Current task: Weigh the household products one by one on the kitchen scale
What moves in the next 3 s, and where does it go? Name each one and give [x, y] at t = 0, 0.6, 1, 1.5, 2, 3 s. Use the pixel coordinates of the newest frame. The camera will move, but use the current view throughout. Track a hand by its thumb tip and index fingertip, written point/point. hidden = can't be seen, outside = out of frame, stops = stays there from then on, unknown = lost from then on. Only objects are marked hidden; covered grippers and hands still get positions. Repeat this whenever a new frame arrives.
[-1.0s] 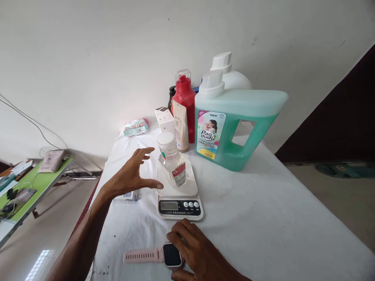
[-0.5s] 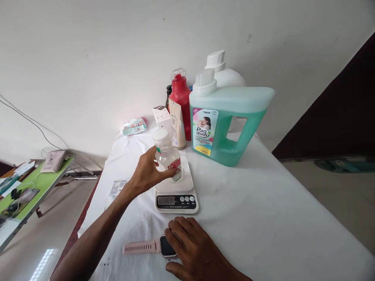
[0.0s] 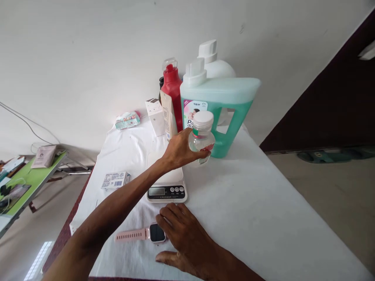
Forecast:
small white and blue soap box: [115, 181] [115, 181] [115, 181] [125, 174] [164, 168] [146, 124]
left hand: [210, 153]/[199, 140] [160, 160]/[151, 140] [121, 204]/[116, 174] [130, 186]/[126, 167] [167, 179]/[161, 157] [137, 156]/[139, 156]
right hand: [157, 263]/[157, 226] [169, 236]/[163, 231] [169, 234]/[162, 232] [170, 208]/[175, 209] [192, 169]/[204, 192] [193, 166]/[207, 187]

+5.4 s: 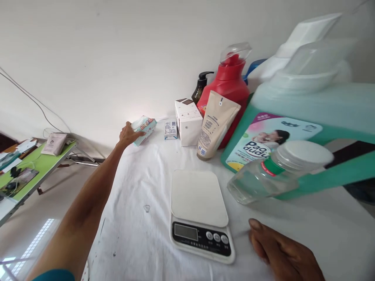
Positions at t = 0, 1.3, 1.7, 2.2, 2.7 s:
colorful pack of wet wipes: [143, 129] [195, 193] [195, 193] [201, 191] [169, 177]
left hand: [144, 134]/[133, 128] [151, 176]/[149, 180] [151, 178]/[150, 180] [191, 229]/[181, 172] [166, 199]/[154, 174]

